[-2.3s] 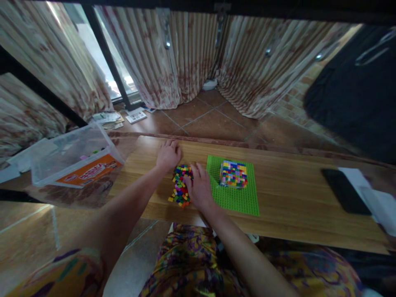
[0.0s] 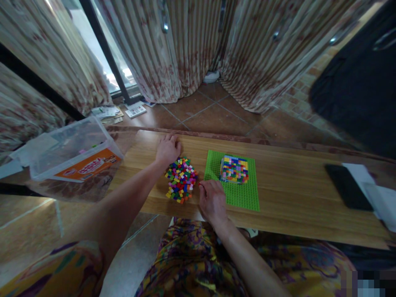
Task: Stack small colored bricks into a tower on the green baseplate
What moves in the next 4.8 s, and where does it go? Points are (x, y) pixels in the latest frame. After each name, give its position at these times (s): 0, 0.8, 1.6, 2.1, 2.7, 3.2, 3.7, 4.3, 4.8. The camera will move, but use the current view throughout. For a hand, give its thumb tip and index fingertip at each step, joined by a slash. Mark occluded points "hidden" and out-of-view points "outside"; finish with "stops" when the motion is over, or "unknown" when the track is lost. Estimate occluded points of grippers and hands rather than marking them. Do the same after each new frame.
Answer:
small dark brick: (199, 185) (223, 181) (224, 176) (227, 174) hidden hidden hidden hidden hidden
small dark purple brick: hidden hidden hidden hidden hidden hidden (195, 188) (229, 185) (229, 176)
right hand: (202, 185)/(197, 187) (227, 185)/(223, 183) (228, 176)/(226, 176) (230, 177)/(226, 176) (230, 175)/(228, 175) (226, 181)/(222, 180) (197, 188)/(194, 188) (232, 188)/(228, 186) (233, 179)/(227, 176)

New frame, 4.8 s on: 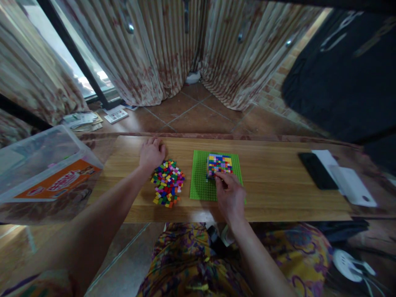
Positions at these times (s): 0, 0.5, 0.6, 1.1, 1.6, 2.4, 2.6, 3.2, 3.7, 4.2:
right hand: (219, 177)/(213, 175) (217, 176)/(214, 172) (218, 176)/(215, 172) (219, 174)/(217, 171) (217, 172)/(217, 170) (180, 187)/(179, 185) (184, 188)/(180, 184) (186, 188)/(180, 186) (184, 187)/(181, 185) (187, 185)/(181, 183)

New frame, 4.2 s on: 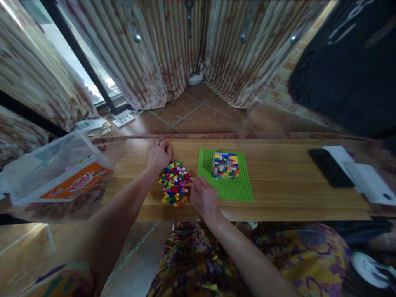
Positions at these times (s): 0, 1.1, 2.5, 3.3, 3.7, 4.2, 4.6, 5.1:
small red brick: (190, 181) (195, 181) (222, 171) (223, 169) hidden hidden hidden hidden
right hand: (193, 185)/(188, 183) (198, 181)/(194, 179) (225, 174)/(221, 172) (226, 173)/(221, 172) (226, 171)/(223, 172) (225, 168)/(223, 169) (228, 167)/(226, 168) (218, 140)/(216, 140)

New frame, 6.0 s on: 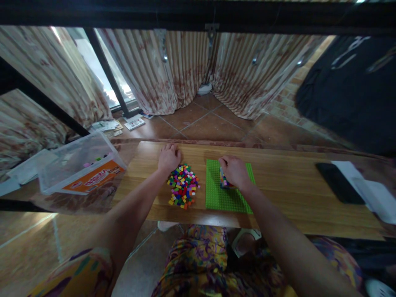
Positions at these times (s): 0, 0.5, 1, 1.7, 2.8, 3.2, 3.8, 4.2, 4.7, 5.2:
small pinkish-red brick: (199, 186) (199, 186) (199, 187) (236, 185) (235, 183) (234, 184) hidden hidden hidden hidden
small colored brick: hidden hidden hidden hidden hidden hidden hidden hidden (193, 201) (232, 192)
right hand: (220, 160)/(219, 165) (207, 179)/(202, 179) (201, 187)/(196, 190) (239, 185)/(236, 187) (240, 189)/(233, 184) (239, 190)/(232, 185) (241, 191)/(237, 185) (201, 207)/(195, 204) (195, 202)/(192, 202) (235, 195)/(231, 193)

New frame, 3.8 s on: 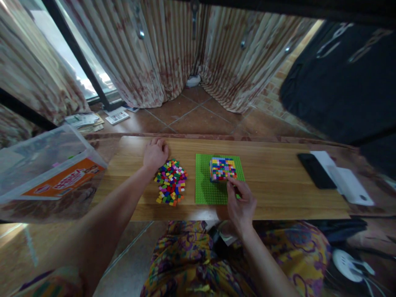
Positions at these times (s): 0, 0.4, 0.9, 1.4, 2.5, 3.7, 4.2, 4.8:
small colored brick: hidden hidden (182, 198) (221, 186) (227, 176) (225, 177) hidden hidden
right hand: (230, 184)/(225, 179) (190, 203)/(183, 201) (184, 198)/(181, 199) (224, 189)/(220, 187) (229, 179)/(227, 177) (228, 177)/(227, 177) (209, 191)/(204, 189) (182, 202)/(180, 206)

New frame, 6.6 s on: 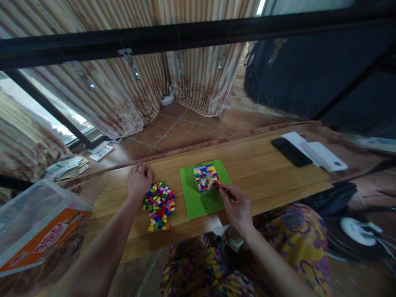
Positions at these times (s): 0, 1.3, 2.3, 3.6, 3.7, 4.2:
right hand: (221, 190)/(217, 186) (217, 188)/(216, 185) (217, 187)/(212, 185) (215, 181)/(217, 178) (215, 185)/(215, 182) (178, 213)/(172, 215)

